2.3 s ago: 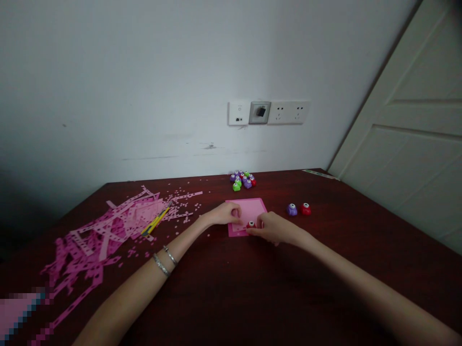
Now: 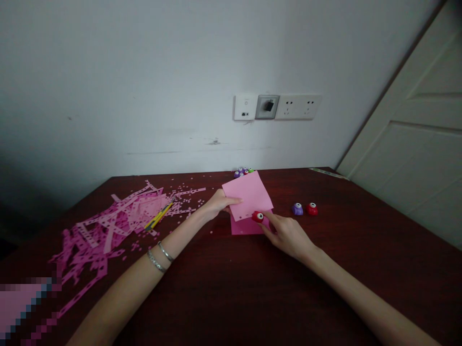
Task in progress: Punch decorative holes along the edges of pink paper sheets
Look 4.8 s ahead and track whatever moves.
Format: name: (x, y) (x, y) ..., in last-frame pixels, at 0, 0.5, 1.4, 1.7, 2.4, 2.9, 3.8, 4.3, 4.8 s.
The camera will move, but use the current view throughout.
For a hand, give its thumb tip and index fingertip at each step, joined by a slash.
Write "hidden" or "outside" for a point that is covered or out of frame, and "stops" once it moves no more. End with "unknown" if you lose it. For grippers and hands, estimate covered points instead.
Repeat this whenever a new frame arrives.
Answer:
light pink paper sheet: (248, 195) (248, 195) (250, 199) (253, 204) (251, 198) (249, 196) (242, 189) (241, 195) (248, 211)
red craft punch: (258, 217) (259, 217) (259, 222) (261, 226) (262, 219) (261, 217) (263, 219) (267, 211) (269, 215)
left hand: (243, 202)/(241, 195) (244, 202)/(242, 193) (246, 205)/(244, 198) (249, 209)/(249, 200) (246, 203)/(244, 192) (245, 202)/(243, 195) (240, 196)/(237, 190) (238, 200)/(237, 196) (244, 207)/(241, 202)
right hand: (264, 225)/(260, 216) (264, 225)/(262, 218) (262, 228)/(265, 223) (263, 232)/(266, 229) (264, 226)/(265, 222) (266, 225)/(260, 215) (264, 226)/(268, 225) (267, 213)/(272, 225) (273, 210)/(277, 227)

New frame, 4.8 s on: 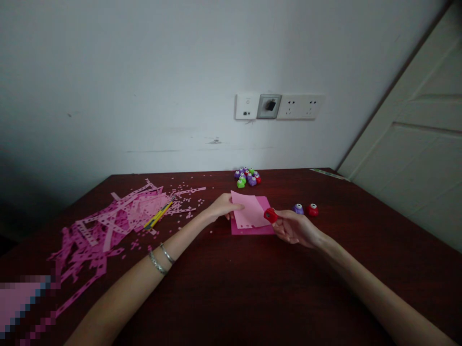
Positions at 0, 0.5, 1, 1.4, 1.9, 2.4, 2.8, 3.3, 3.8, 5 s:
red craft punch: (270, 215) (266, 215) (264, 215) (265, 215) (294, 218) (299, 219) stops
green craft punch: (241, 185) (241, 185) (241, 185) (241, 185) (241, 185) (241, 185) (241, 185) (241, 185) (243, 182) (248, 222)
left hand: (245, 207)/(242, 202) (259, 212)/(260, 212) (259, 214)/(262, 216) (259, 216)/(261, 217) (226, 206)/(227, 207) (188, 193)/(190, 194) (211, 190)/(212, 190) (240, 187)/(236, 182) (243, 187)/(240, 184) (245, 224)/(249, 218)
right hand: (274, 211)/(278, 228) (268, 211)/(274, 225) (265, 214)/(267, 224) (266, 212)/(269, 223) (291, 218)/(297, 225) (295, 222)/(307, 226) (272, 217)/(276, 225) (267, 223)/(271, 231) (267, 222)/(271, 230) (252, 226)/(253, 221)

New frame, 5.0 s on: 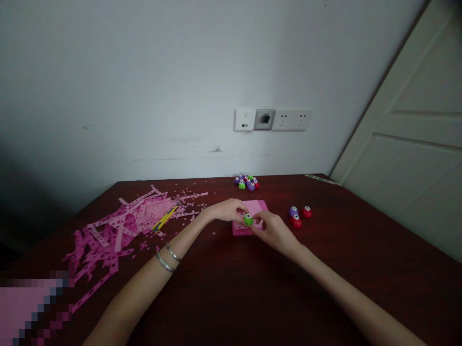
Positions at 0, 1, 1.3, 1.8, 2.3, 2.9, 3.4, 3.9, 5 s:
green craft punch: (248, 220) (267, 228) (267, 227) (266, 227) stops
left hand: (246, 225)/(249, 220) (234, 208)/(231, 205) (233, 208)/(229, 204) (233, 210)/(231, 206) stops
right hand: (252, 226)/(253, 223) (268, 230)/(274, 236) (267, 230)/(274, 237) (267, 231)/(274, 237) stops

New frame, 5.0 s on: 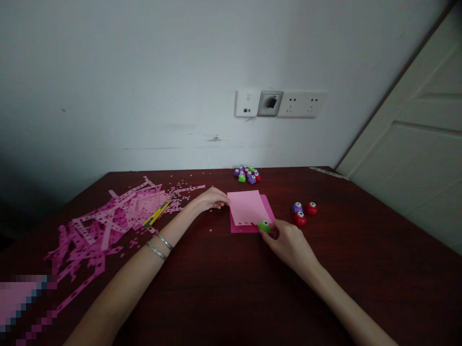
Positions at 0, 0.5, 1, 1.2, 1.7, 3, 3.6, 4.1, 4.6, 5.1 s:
left hand: (231, 203)/(230, 203) (232, 203)/(231, 204) (231, 202)/(230, 202) (231, 202)/(231, 202) (233, 203)/(231, 203) (234, 206)/(232, 204) (246, 212)/(245, 217) (255, 218)/(254, 228) (269, 229)/(258, 236) (267, 229)/(257, 233)

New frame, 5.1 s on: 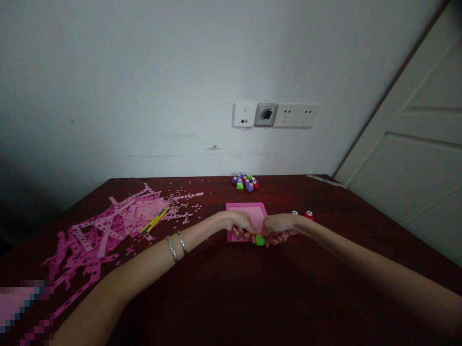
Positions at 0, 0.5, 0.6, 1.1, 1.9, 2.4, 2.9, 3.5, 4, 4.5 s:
light pink paper sheet: (252, 216) (252, 216) (252, 216) (252, 216) (248, 222) stops
green craft punch: (260, 239) (260, 239) (260, 239) (260, 239) (260, 237) (269, 236) (288, 234) (299, 230) stops
left hand: (263, 238)/(254, 242) (259, 239)/(252, 242) (260, 239)/(252, 242) (259, 230)/(250, 236) (237, 230)/(232, 220) (237, 231)/(232, 220) (233, 225)/(230, 220) (232, 220)/(235, 213) (223, 204)/(228, 199) (237, 191)/(235, 187)
right hand: (262, 237)/(268, 248) (264, 237)/(268, 246) (265, 237)/(268, 246) (261, 236)/(270, 246) (257, 239)/(267, 245) (268, 239)/(277, 246) (286, 235)/(294, 242) (295, 232)/(305, 239) (274, 232)/(275, 237) (272, 235)/(274, 241)

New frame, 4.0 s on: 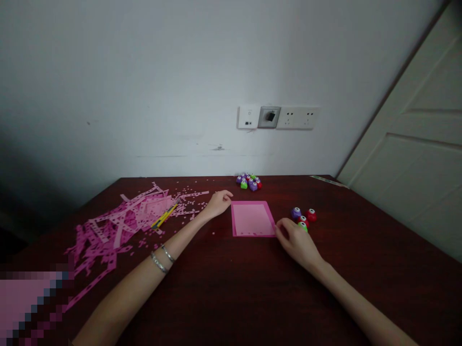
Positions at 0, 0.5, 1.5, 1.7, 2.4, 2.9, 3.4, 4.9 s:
green craft punch: (244, 185) (244, 185) (246, 185) (246, 185) (244, 210) (247, 221) (245, 225) (273, 227)
left hand: (228, 202)/(233, 198) (241, 190)/(239, 186) (247, 191)/(244, 188) (247, 190)/(244, 188) (242, 216)/(243, 211) (245, 225)/(248, 220) (243, 228)/(245, 225) (237, 211)/(236, 207)
right hand: (277, 228)/(278, 233) (275, 231)/(278, 237) (275, 231)/(279, 238) (275, 231)/(279, 238) (275, 232)/(278, 238) (266, 227)/(264, 226) (248, 228)/(252, 230) (274, 232)/(283, 241)

